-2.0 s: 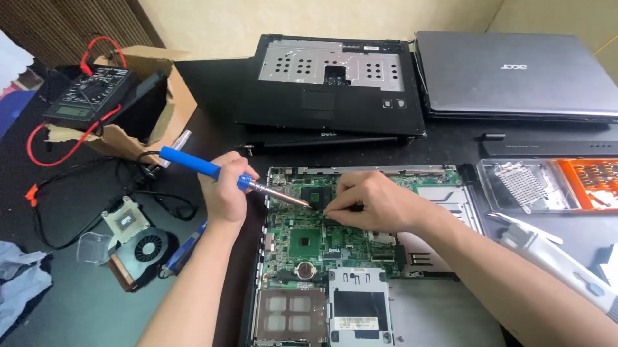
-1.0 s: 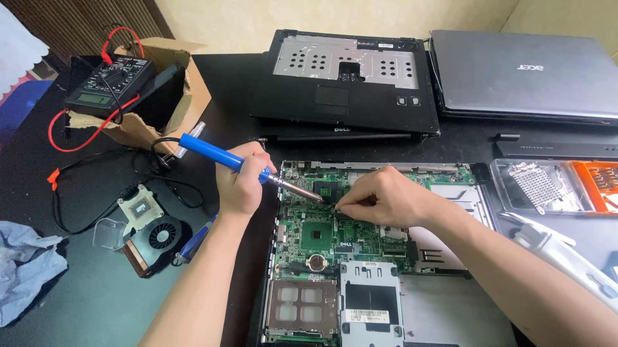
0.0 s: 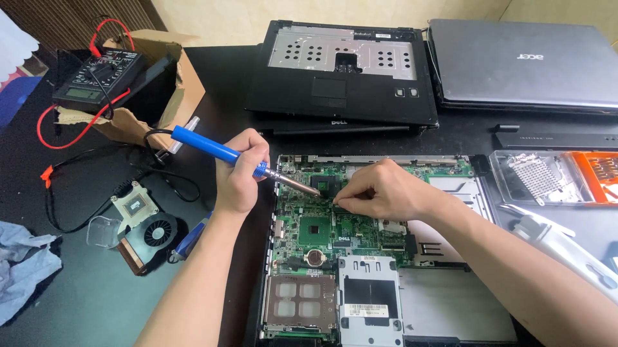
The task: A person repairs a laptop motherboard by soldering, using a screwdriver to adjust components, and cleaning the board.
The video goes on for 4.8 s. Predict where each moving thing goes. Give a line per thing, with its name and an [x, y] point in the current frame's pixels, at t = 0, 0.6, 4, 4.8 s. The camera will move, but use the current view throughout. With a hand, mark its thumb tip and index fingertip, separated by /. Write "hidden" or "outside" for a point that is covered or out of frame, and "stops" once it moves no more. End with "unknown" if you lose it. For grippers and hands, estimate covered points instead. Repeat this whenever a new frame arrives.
left hand: [263, 143]/[266, 162] [260, 145]/[265, 163] [242, 153]/[247, 161] [261, 147]/[267, 165]

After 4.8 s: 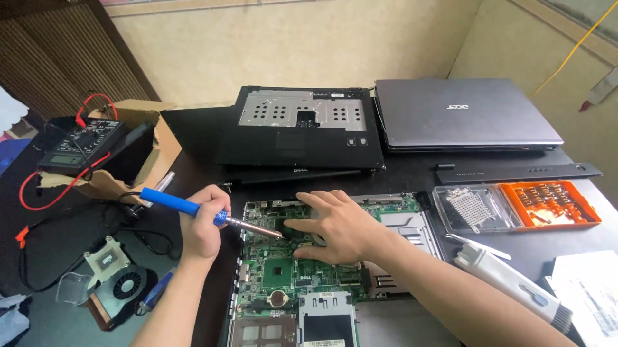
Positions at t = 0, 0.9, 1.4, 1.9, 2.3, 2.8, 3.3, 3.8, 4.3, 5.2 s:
right hand: [294, 257]/[291, 226] [294, 260]/[291, 227] [298, 259]/[289, 226] [297, 258]/[290, 226] [297, 259]/[290, 226] [296, 259]/[291, 227] [296, 259]/[290, 226] [296, 259]/[289, 227] [297, 258]/[291, 228] [295, 254]/[300, 245]

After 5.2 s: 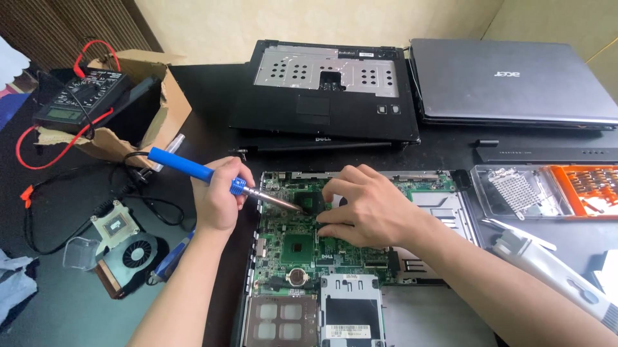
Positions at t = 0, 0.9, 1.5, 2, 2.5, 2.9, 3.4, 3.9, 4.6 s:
blue-handled screwdriver: [172, 258] [293, 214] [371, 186] [359, 193] [335, 220] [364, 177] [402, 172] [376, 196] [376, 196]
right hand: [318, 230]/[323, 220] [144, 267]/[135, 268] [398, 173]/[395, 170] [357, 199]/[341, 186] [337, 252]/[321, 209] [396, 205]/[351, 170] [424, 140]/[386, 164] [370, 204]/[357, 198] [369, 206]/[357, 200]

